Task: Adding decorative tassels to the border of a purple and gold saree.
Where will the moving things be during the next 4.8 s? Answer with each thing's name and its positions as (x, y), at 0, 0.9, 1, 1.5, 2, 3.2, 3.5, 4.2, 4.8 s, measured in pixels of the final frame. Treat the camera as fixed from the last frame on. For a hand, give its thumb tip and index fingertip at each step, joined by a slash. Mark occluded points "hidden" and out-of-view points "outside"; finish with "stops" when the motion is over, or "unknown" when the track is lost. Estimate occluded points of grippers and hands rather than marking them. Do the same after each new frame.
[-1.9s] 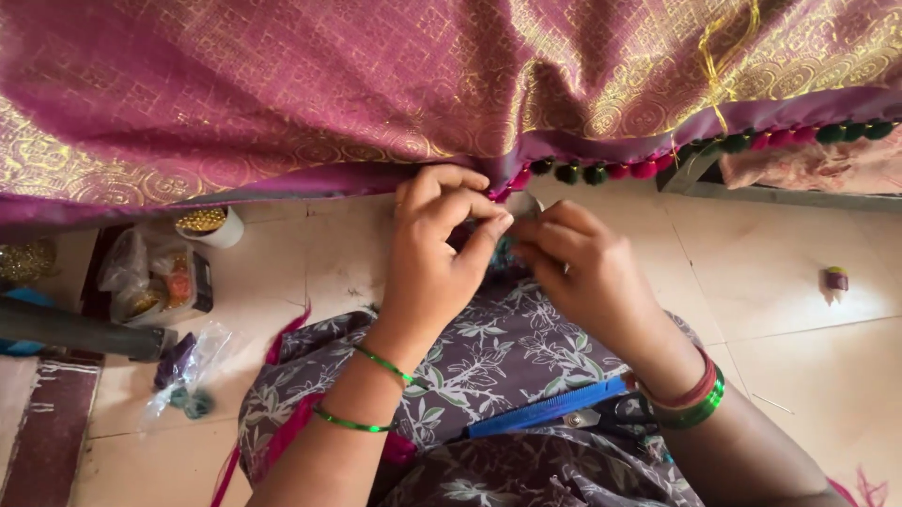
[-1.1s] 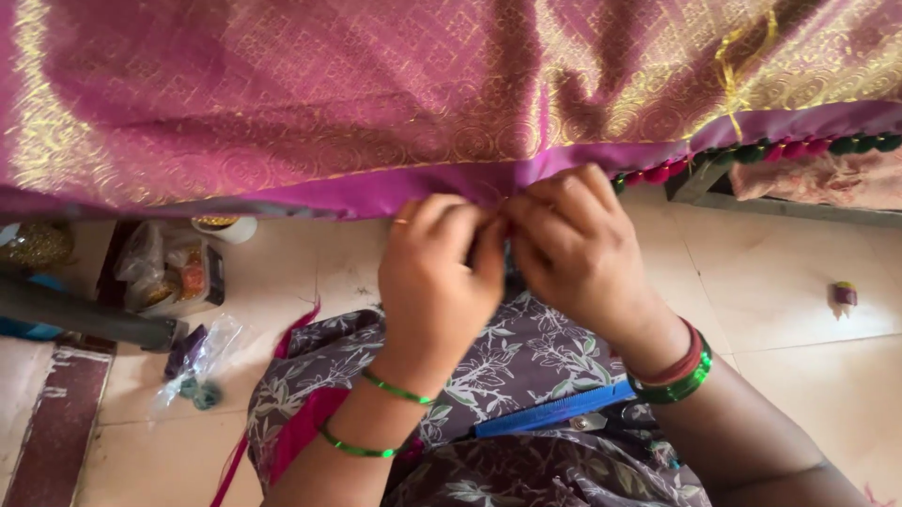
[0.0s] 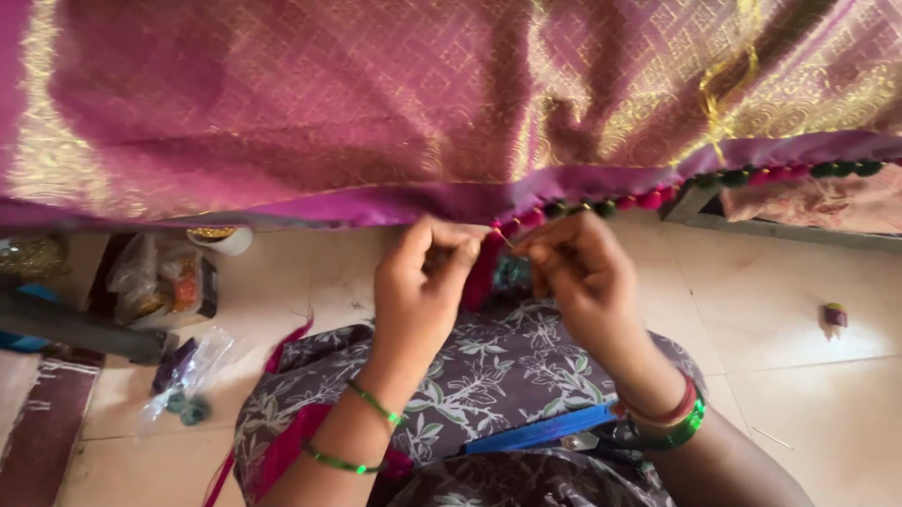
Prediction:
black-handled scissors: (603, 441) (603, 441) (614, 466) (657, 420) (571, 374) (543, 253) (538, 253) (630, 351) (587, 415)
short pink thread bundle: (481, 270) (465, 244) (472, 247) (478, 236) (483, 237) (469, 265) (467, 264) (440, 279) (482, 312)
left hand: (476, 242)/(471, 243) (458, 247)/(455, 247) (460, 244)/(455, 245) (479, 242)/(473, 245) (462, 251)/(458, 257) (468, 241)/(480, 238) (465, 242)/(478, 244) (436, 253)/(448, 251) (464, 282)/(483, 282)
right hand: (544, 251)/(548, 248) (643, 486)/(615, 441) (673, 495)/(640, 448) (680, 470)/(671, 446) (646, 409)/(644, 406) (607, 311)/(626, 252) (605, 310)/(616, 248) (649, 396)/(656, 365) (499, 357)/(492, 323)

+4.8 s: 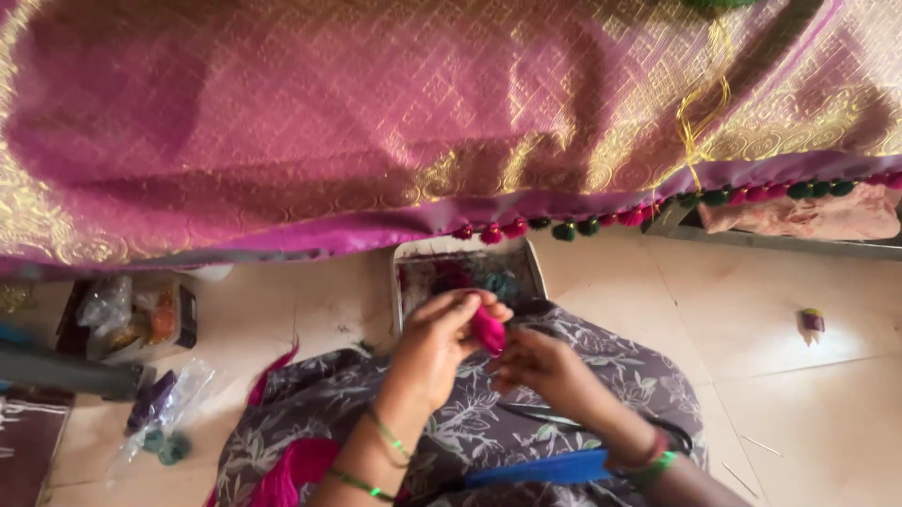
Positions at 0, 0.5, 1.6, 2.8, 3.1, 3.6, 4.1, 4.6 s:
blue plastic comb: (543, 470) (543, 470) (543, 470) (543, 470) (543, 470) (543, 470) (540, 463) (578, 390)
dark green thread bundle: hidden hidden hidden hidden hidden (446, 470) (470, 462) (490, 455)
short pink thread bundle: (488, 331) (569, 276) (600, 396) (308, 428) (272, 473) (305, 468) stops
purple and gold saree: (430, 120) (429, 129) (447, 130) (465, 196) stops
left hand: (469, 301)/(488, 300) (477, 250)/(491, 249) (505, 239)/(510, 242) (317, 426)/(314, 426) (253, 488)/(247, 457) (417, 489)/(412, 485) (461, 455)/(471, 447) (457, 440)/(478, 421)
right hand: (505, 378)/(497, 342) (608, 292)/(601, 284) (631, 417)/(626, 408) (390, 375)/(389, 366) (385, 403)/(374, 389) (534, 387)/(530, 374) (570, 470)/(549, 441) (574, 436)/(566, 398)

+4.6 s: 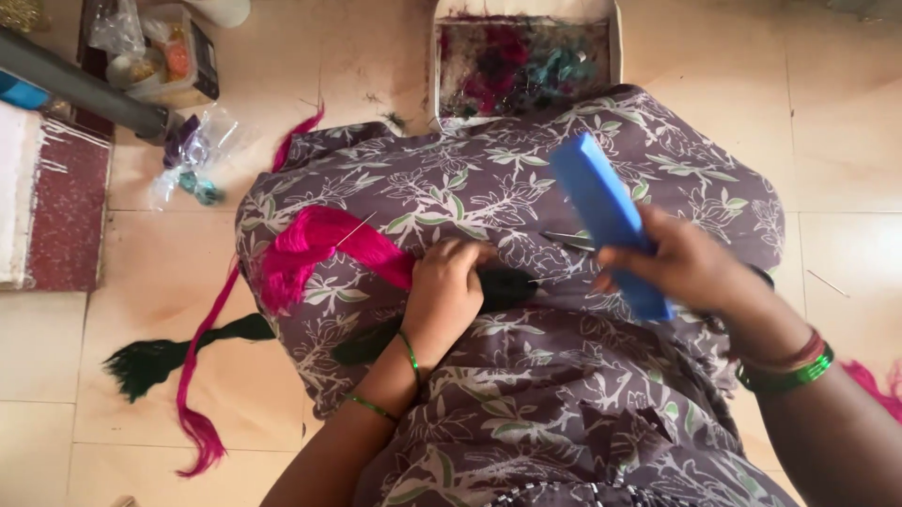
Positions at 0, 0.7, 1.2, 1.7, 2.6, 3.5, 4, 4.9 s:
blue plastic comb: (612, 225) (626, 229) (564, 313) stops
dark green thread bundle: (500, 287) (475, 244) (449, 199) (667, 136) (715, 138) (788, 51) (523, 60) (518, 53)
left hand: (467, 271)/(491, 255) (512, 174)/(503, 176) (603, 168)/(589, 149) (534, 210)/(530, 222) (541, 214)/(538, 224) (529, 136)/(507, 136) outside outside
right hand: (596, 275)/(593, 239) (626, 239)/(623, 225) (608, 158)/(602, 139) outside outside outside (568, 16)/(568, 8) (554, 20)/(540, 17)

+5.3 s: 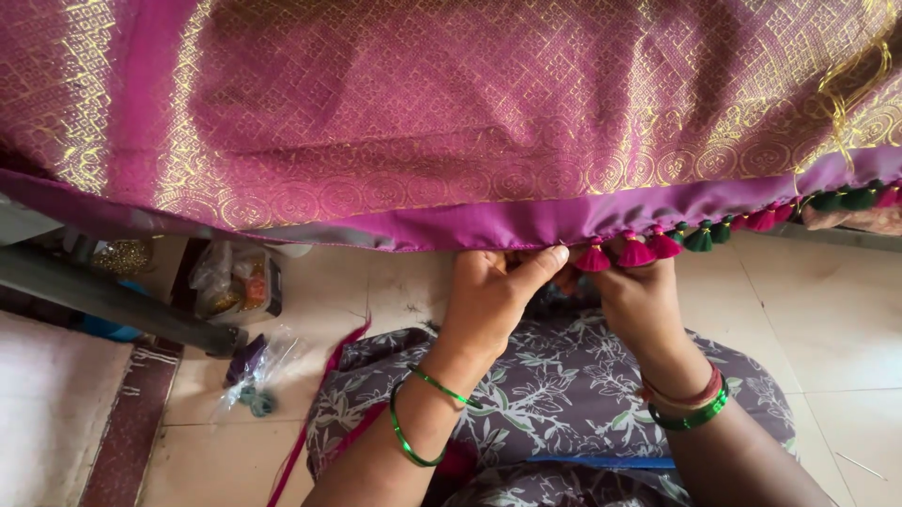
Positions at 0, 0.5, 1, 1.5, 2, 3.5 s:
dark green thread bundle: (561, 284) (559, 294) (557, 305) (551, 272) (534, 271) (539, 271)
purple and gold saree: (500, 120) (503, 121) (498, 124) (494, 120) (496, 124) (497, 165)
left hand: (561, 252)/(557, 246) (563, 253)/(558, 253) (563, 244)/(571, 262) (552, 233)/(553, 258) (542, 230)/(556, 248) (534, 227)/(558, 241)
right hand: (579, 258)/(572, 254) (583, 265)/(576, 260) (573, 259)/(568, 256) (594, 255)/(581, 268) (577, 225)/(587, 219) (607, 187)/(615, 189)

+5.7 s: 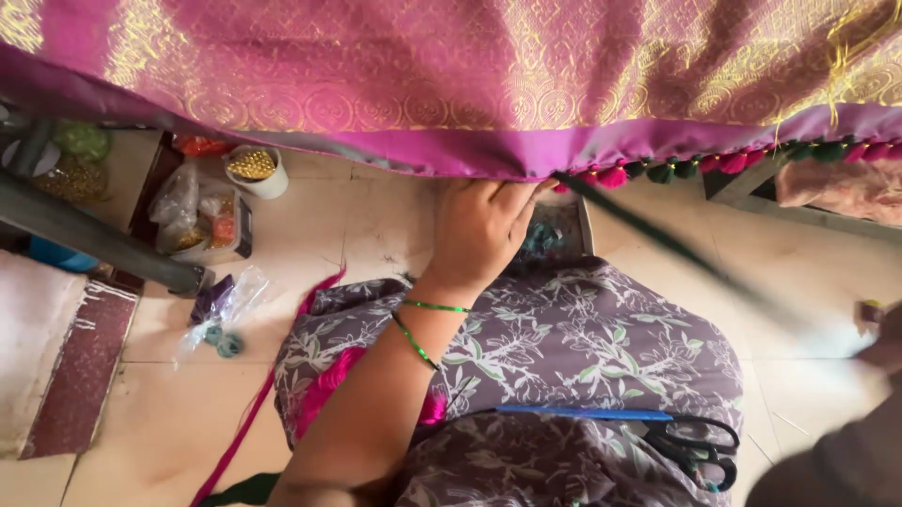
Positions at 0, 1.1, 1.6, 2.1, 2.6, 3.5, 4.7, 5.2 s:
blue plastic comb: (585, 413) (585, 413) (585, 413) (585, 413) (577, 398) (634, 240) (648, 189) (647, 195)
dark green thread bundle: (655, 237) (523, 239) (548, 238) (534, 218) (505, 218) (520, 209) (510, 229) (508, 240)
purple and gold saree: (479, 77) (477, 67) (498, 84) (489, 107) (483, 64) (490, 51) (492, 54) (489, 60)
left hand: (539, 188)/(546, 167) (538, 177)/(539, 184) (551, 186)/(545, 185) (547, 151)/(545, 158) (541, 151)/(546, 170) (540, 161)/(539, 172) (538, 167)/(536, 182) (536, 168)/(536, 180)
right hand: (841, 417)/(846, 383) (537, 199)/(522, 204) (568, 189)/(551, 187) (586, 326)/(575, 322) (567, 390)/(560, 384) (592, 241)/(557, 229) (605, 204)/(571, 190) (601, 214)/(566, 206)

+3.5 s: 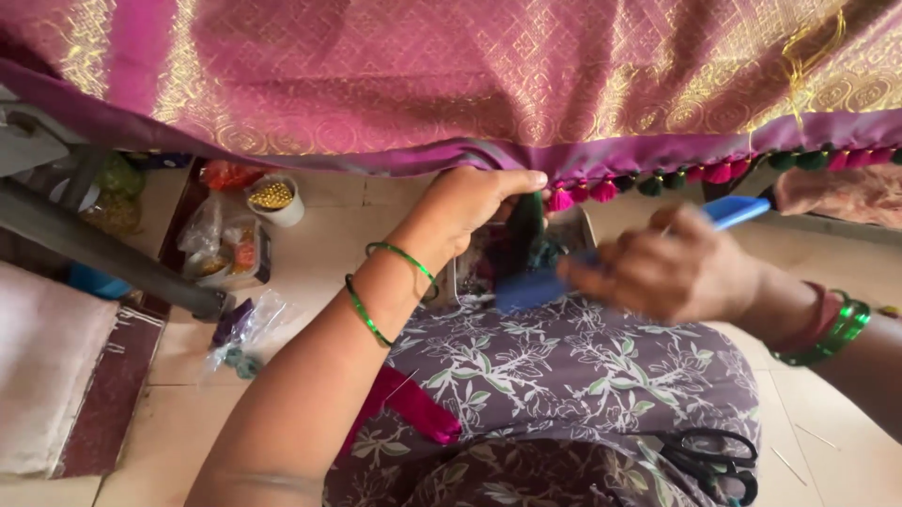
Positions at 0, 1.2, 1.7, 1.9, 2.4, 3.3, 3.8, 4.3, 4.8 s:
blue plastic comb: (634, 253) (647, 204) (645, 209) (638, 256) (574, 397) stops
dark green thread bundle: (524, 225) (516, 245) (515, 257) (523, 237) (527, 236) (560, 272) (569, 271) (542, 276) (535, 237)
left hand: (541, 178)/(541, 189) (540, 185)/(538, 198) (537, 185)/(538, 196) (541, 187)/(539, 200) (535, 234)/(539, 239) (542, 200)/(546, 208) (538, 211)/(540, 224) (549, 222)/(562, 219) (534, 219)/(551, 223)
right hand: (597, 254)/(561, 244) (607, 217)/(572, 206) (603, 227)/(568, 221) (599, 275)/(565, 269) (573, 238)/(558, 227) (573, 282)/(548, 305) (591, 295)/(573, 324) (539, 321)/(530, 347) (592, 201)/(568, 201)

